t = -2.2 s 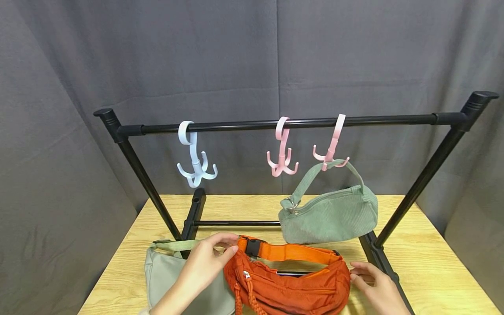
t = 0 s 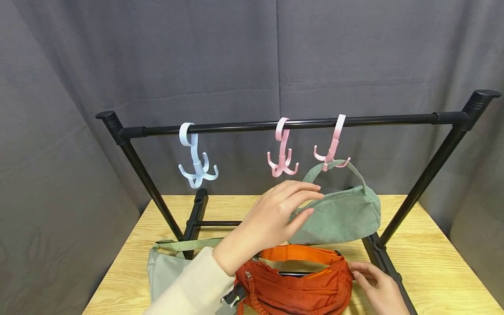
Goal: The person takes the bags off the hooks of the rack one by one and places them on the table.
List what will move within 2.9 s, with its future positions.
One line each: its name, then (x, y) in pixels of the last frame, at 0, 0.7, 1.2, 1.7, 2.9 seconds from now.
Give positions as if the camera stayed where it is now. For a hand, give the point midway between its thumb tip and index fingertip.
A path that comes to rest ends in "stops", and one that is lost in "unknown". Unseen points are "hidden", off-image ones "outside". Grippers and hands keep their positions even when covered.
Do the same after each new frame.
left hand: (315, 200) (334, 186) (347, 169) (355, 147) (345, 128)

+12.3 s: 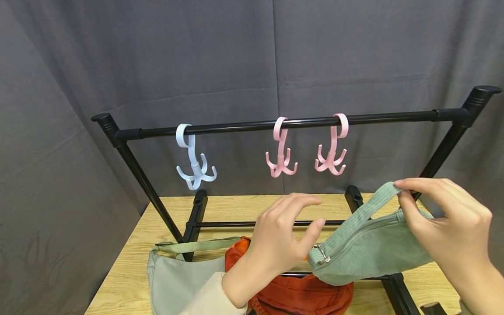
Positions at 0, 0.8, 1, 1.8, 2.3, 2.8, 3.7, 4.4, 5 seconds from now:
green corduroy shoulder bag: (374, 246) (376, 246) (376, 247) (375, 246) (376, 248) (376, 253) (374, 260) (369, 260) (367, 261)
left hand: (319, 206) (321, 236) (321, 239) (321, 253) (320, 256) (320, 255) (317, 250) stops
right hand: (396, 183) (401, 183) (400, 183) (402, 183) (403, 182) (407, 181) (415, 187) (413, 195) (416, 210)

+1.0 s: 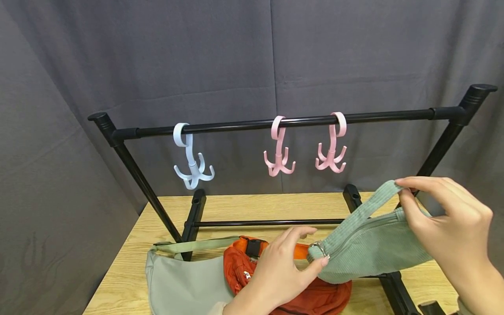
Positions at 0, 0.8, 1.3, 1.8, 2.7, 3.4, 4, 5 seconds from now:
green corduroy shoulder bag: (373, 245) (373, 245) (374, 246) (374, 252) (371, 258) (366, 258) (365, 259) (365, 267)
left hand: (320, 238) (320, 252) (318, 254) (318, 254) (315, 249) stops
right hand: (398, 181) (399, 181) (400, 180) (404, 179) (412, 186) (411, 193) (413, 208) (404, 228)

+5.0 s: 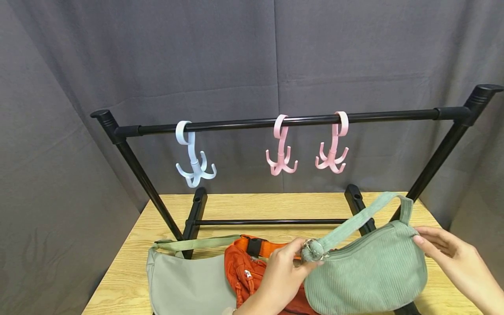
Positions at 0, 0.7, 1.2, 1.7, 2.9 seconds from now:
green corduroy shoulder bag: (367, 268) (372, 276) (368, 278) (363, 280) (354, 283)
left hand: (317, 250) (319, 241) (313, 241) (308, 241) (296, 253)
right hand: (407, 229) (407, 233) (402, 237) (395, 237) (384, 248)

